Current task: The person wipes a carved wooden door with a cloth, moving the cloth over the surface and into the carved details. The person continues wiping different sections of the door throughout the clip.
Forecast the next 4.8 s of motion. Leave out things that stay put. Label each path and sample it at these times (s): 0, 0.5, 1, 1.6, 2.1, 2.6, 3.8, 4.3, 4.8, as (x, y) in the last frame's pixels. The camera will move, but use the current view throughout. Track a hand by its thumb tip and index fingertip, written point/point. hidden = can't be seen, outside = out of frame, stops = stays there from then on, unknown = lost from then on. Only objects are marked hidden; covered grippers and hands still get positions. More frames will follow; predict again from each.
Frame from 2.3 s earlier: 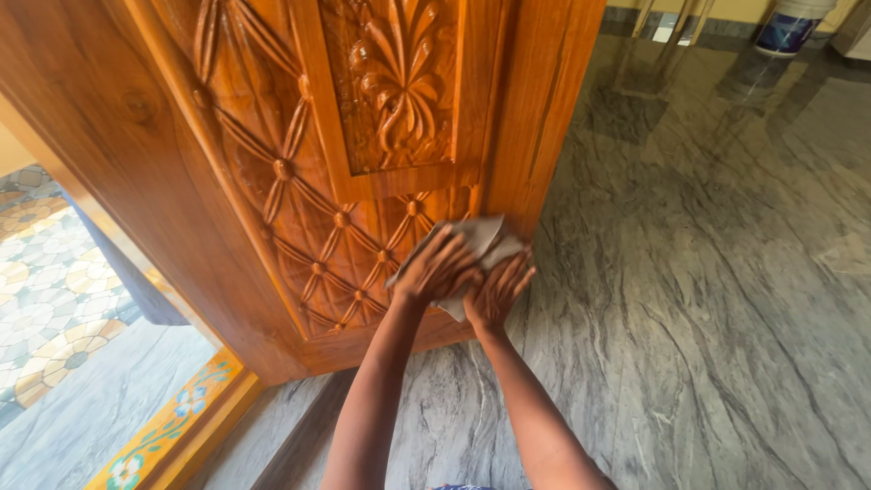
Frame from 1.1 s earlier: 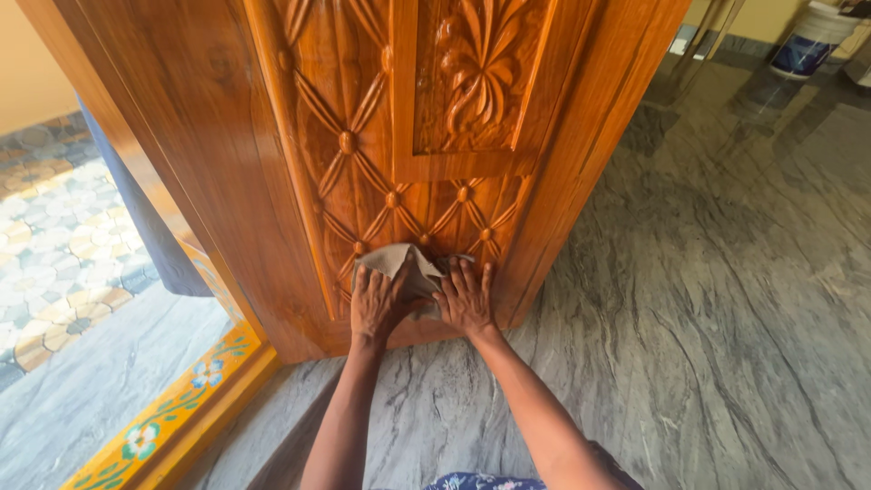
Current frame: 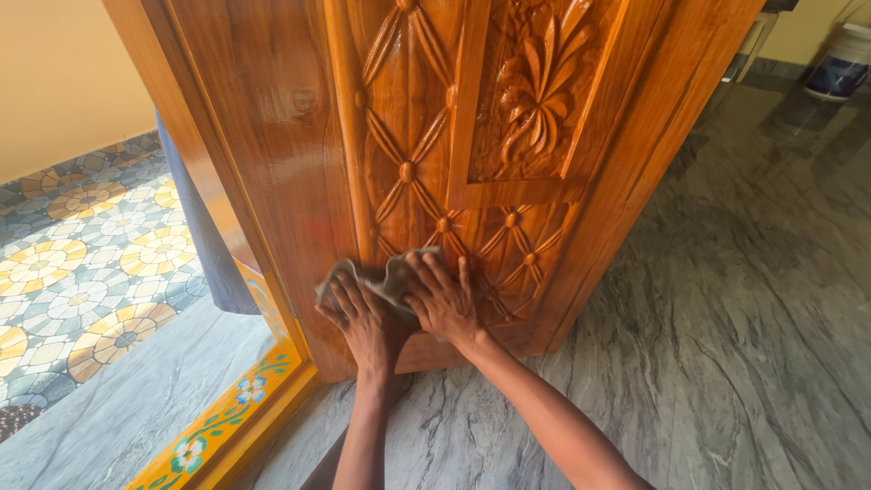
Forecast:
grey-brown cloth: (384, 284) (369, 289) (365, 301) (392, 291) (334, 298) (331, 295) (406, 222) (430, 187) (432, 187)
left hand: (409, 305)/(353, 276) (401, 308)/(352, 278) (402, 311)/(362, 283) (422, 315)/(390, 278) (416, 298)/(341, 289) (421, 301)/(363, 287) (447, 297)/(400, 209) (435, 235)/(433, 172) (434, 231)/(441, 170)
right hand: (408, 300)/(404, 268) (400, 311)/(392, 280) (390, 331)/(374, 294) (411, 322)/(409, 279) (358, 323)/(331, 285) (335, 312)/(298, 277) (422, 239)/(427, 210) (439, 218)/(448, 179) (444, 225)/(449, 191)

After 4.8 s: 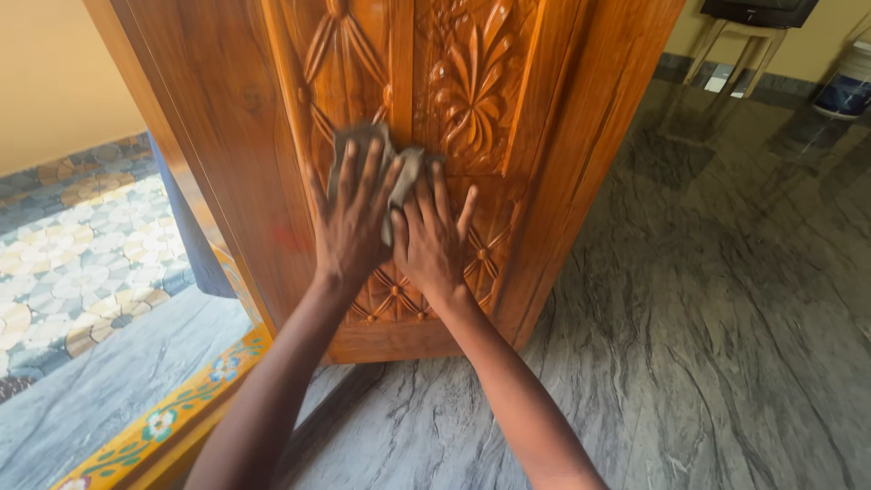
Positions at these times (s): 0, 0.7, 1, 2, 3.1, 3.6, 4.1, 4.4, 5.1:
grey-brown cloth: (388, 174) (402, 154) (477, 207) (427, 207) (559, 182) (541, 226) (496, 203) (426, 220) (334, 170)
left hand: (392, 218)/(396, 157) (408, 206)/(420, 141) (465, 247)/(493, 189) (436, 250)/(427, 199) (544, 217)/(589, 165) (510, 273)/(549, 208) (514, 263)/(484, 194) (496, 240)/(470, 181) (378, 206)/(327, 154)
right hand: (398, 212)/(407, 179) (415, 212)/(423, 194) (469, 239)/(494, 201) (436, 239)/(446, 213) (540, 215)/(559, 201) (543, 249)/(572, 226) (505, 215)/(554, 197) (427, 208)/(473, 182) (333, 175)/(358, 127)

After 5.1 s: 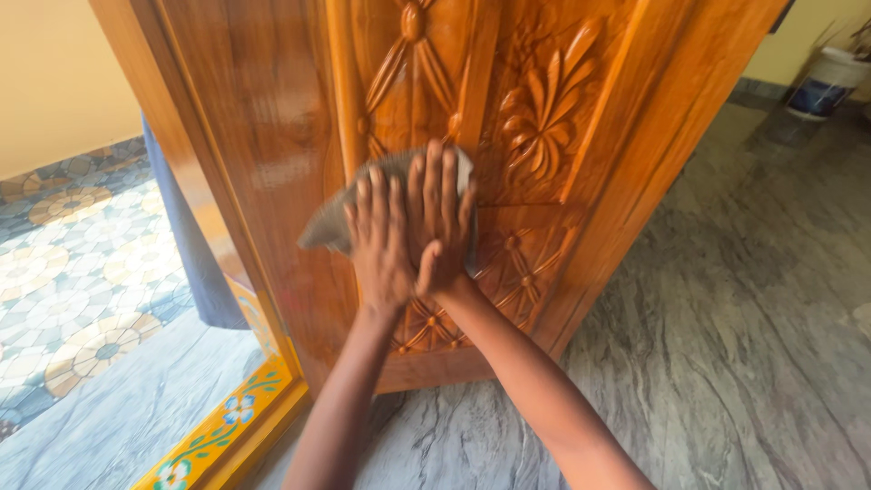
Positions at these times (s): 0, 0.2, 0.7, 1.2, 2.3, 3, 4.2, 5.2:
grey-brown cloth: (388, 204) (357, 202) (331, 210) (322, 225) (371, 237) (381, 221) (362, 213) (362, 284)
left hand: (435, 242)/(381, 188) (403, 237)/(319, 194) (382, 245)/(269, 216) (360, 247)/(259, 238) (436, 287)/(370, 221) (446, 283)/(386, 200) (436, 268)/(352, 184) (437, 305)/(353, 269)
right hand: (384, 208)/(414, 159) (368, 203)/(353, 164) (322, 227)/(308, 178) (292, 233)/(248, 210) (386, 244)/(389, 195) (399, 231)/(408, 190) (367, 223)/(366, 176) (375, 291)/(360, 266)

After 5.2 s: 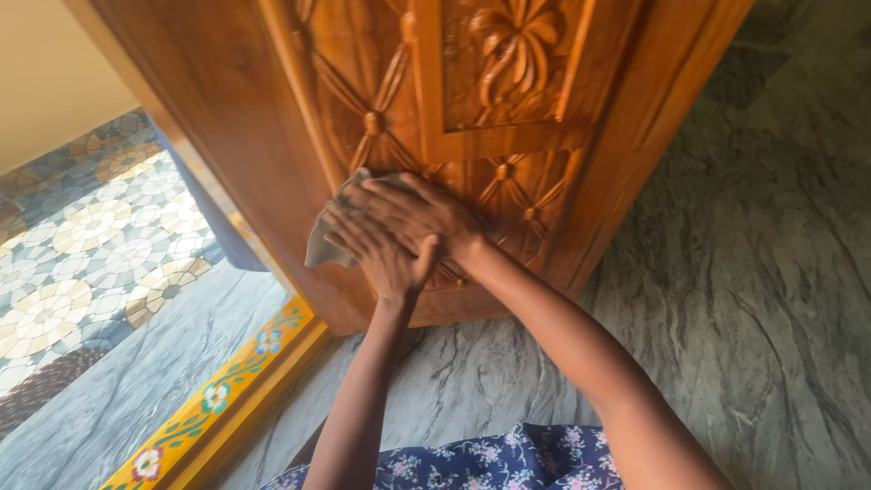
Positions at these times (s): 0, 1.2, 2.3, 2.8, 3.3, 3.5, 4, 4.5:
grey-brown cloth: (361, 218) (311, 217) (266, 207) (305, 255) (272, 139) (308, 152) (337, 127) (311, 128)
left hand: (439, 238)/(352, 203) (388, 250)/(305, 210) (325, 214)/(253, 214) (326, 263)/(271, 268) (367, 168)/(265, 109) (388, 201)/(297, 127) (439, 177)/(362, 102) (386, 183)/(294, 114)
right hand: (376, 225)/(354, 199) (341, 226)/(312, 208) (277, 199)/(235, 192) (306, 255)/(253, 266) (308, 143)/(289, 78) (337, 167)/(329, 112) (382, 141)/(387, 99) (340, 152)/(332, 104)

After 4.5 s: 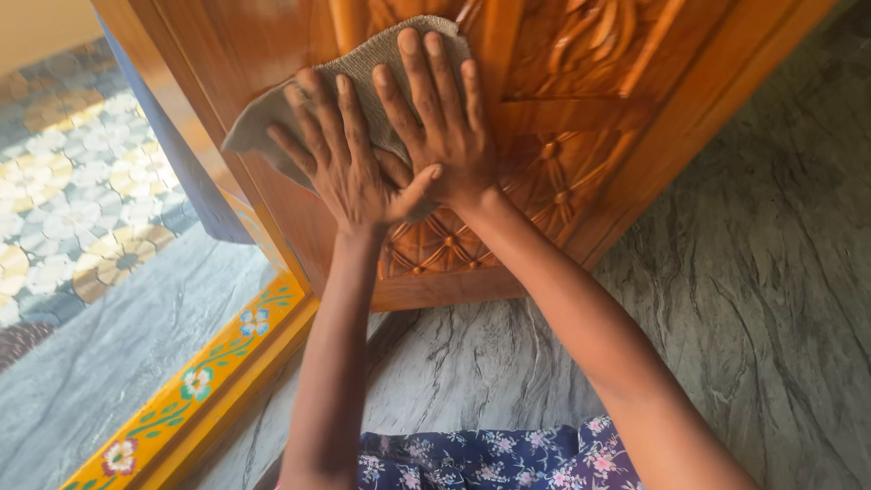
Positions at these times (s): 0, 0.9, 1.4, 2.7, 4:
grey-brown cloth: (361, 102) (409, 221) (453, 208) (632, 185) (459, 228)
left hand: (437, 167)/(341, 85) (478, 272)/(433, 201) (489, 256)/(432, 193) (596, 209)/(615, 165) (492, 266)/(427, 211)
right hand: (387, 131)/(391, 77) (432, 237)/(450, 188) (464, 224)/(485, 190) (583, 178)/(646, 158) (420, 238)/(414, 213)

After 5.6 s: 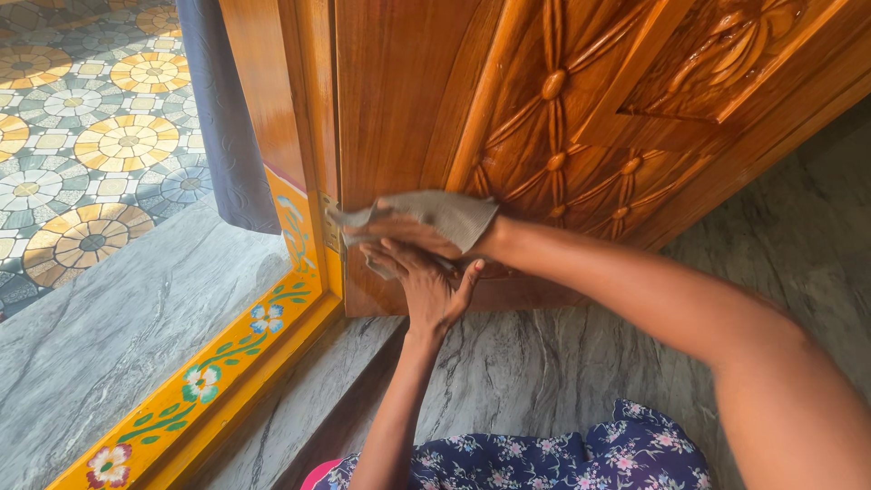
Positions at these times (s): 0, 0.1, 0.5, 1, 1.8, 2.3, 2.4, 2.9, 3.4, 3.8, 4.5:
grey-brown cloth: (419, 227) (428, 200) (417, 206) (439, 201) (470, 125) (454, 169) (459, 135) (468, 136) (478, 79) (429, 160) (446, 233)
left hand: (481, 268)/(384, 241) (480, 263)/(383, 226) (493, 256)/(386, 216) (481, 263)/(421, 208) (509, 268)/(441, 198) (545, 222)/(465, 152) (571, 186)/(490, 103) (589, 182)/(551, 74) (632, 142)/(570, 4) (533, 210)/(488, 131) (542, 257)/(483, 207)
right hand: (400, 197)/(357, 208) (408, 216)/(364, 196) (404, 229)/(352, 213) (421, 231)/(383, 194) (447, 174)/(425, 122) (420, 203)/(404, 158) (425, 185)/(409, 134) (446, 154)/(457, 99) (479, 87)/(502, 23) (409, 173)/(417, 122) (455, 228)/(458, 196)

